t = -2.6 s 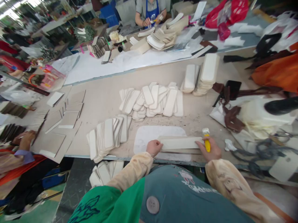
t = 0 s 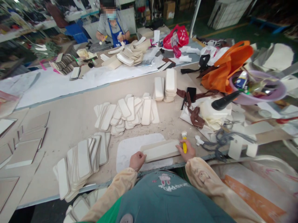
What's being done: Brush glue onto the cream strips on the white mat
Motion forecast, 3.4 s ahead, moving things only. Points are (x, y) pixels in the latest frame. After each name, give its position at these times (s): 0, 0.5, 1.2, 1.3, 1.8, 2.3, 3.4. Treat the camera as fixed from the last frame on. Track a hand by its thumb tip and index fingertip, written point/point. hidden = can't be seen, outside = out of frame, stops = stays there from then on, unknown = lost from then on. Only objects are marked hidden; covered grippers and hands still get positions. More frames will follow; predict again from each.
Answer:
yellow-handled glue brush: (184, 144) (180, 136) (165, 122) (164, 122) (167, 115) (167, 114) (154, 118)
white padding strip: (161, 152) (159, 148) (148, 146) (147, 146) (151, 142) (152, 140) (142, 143)
rounded cream strip: (161, 149) (158, 150) (145, 148) (144, 148) (149, 145) (150, 142) (139, 145)
left hand: (144, 155)/(143, 159) (152, 153)/(150, 139) (147, 143)/(144, 148) (146, 143)/(144, 148) (141, 144)/(150, 154) (147, 164)/(154, 158) (137, 157)/(144, 156)
right hand: (178, 144)/(181, 142) (168, 140)/(174, 136) (153, 126)/(162, 121) (152, 126)/(161, 121) (157, 117)/(164, 115) (156, 116)/(164, 114) (144, 120)/(152, 117)

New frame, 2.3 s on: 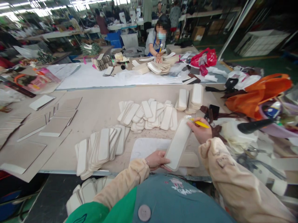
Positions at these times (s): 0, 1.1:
yellow-handled glue brush: (198, 123) (185, 123)
white padding strip: (179, 142) (168, 144)
rounded cream strip: (179, 144) (169, 144)
left hand: (172, 163)/(175, 160) (162, 154)/(165, 157)
right hand: (188, 122)/(194, 122) (175, 123)/(181, 122)

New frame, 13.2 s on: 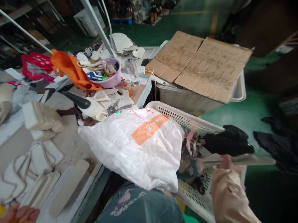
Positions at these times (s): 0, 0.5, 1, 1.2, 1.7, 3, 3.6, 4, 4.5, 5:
yellow-handled glue brush: hidden hidden outside outside outside outside (5, 209) (19, 180) (63, 126) (93, 114)
rounded cream strip: (69, 188) (69, 188) (69, 188) (69, 188) (69, 188) (67, 194) (10, 218) (10, 218) (63, 190) (71, 186)

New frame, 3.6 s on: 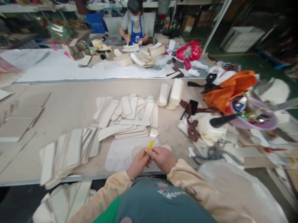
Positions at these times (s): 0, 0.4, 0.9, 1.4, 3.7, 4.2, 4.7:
yellow-handled glue brush: (151, 142) (189, 153) (242, 153) (231, 145) hidden (180, 153) (147, 154)
left hand: (152, 153)/(151, 156) (172, 165)/(177, 160) (141, 156)/(139, 147) (140, 158)/(138, 148) (142, 164)/(138, 148) (138, 165)/(136, 148) (138, 164)/(137, 148)
right hand: (154, 155)/(146, 149) (190, 152)/(186, 149) (244, 148)/(236, 149) (223, 141)/(222, 143) unknown

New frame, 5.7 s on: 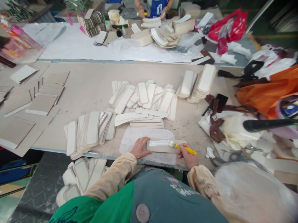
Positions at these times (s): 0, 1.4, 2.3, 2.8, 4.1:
yellow-handled glue brush: (183, 147) (169, 151) (204, 157) (162, 146) (192, 153)
left hand: (151, 153)/(150, 139) (152, 154)/(151, 140) (151, 154)/(150, 140) (152, 154)/(150, 140) (138, 112)/(139, 109)
right hand: (181, 145)/(180, 147) (167, 149)/(166, 151) (201, 153)/(200, 154) (161, 144)/(161, 146) (189, 156)/(189, 151)

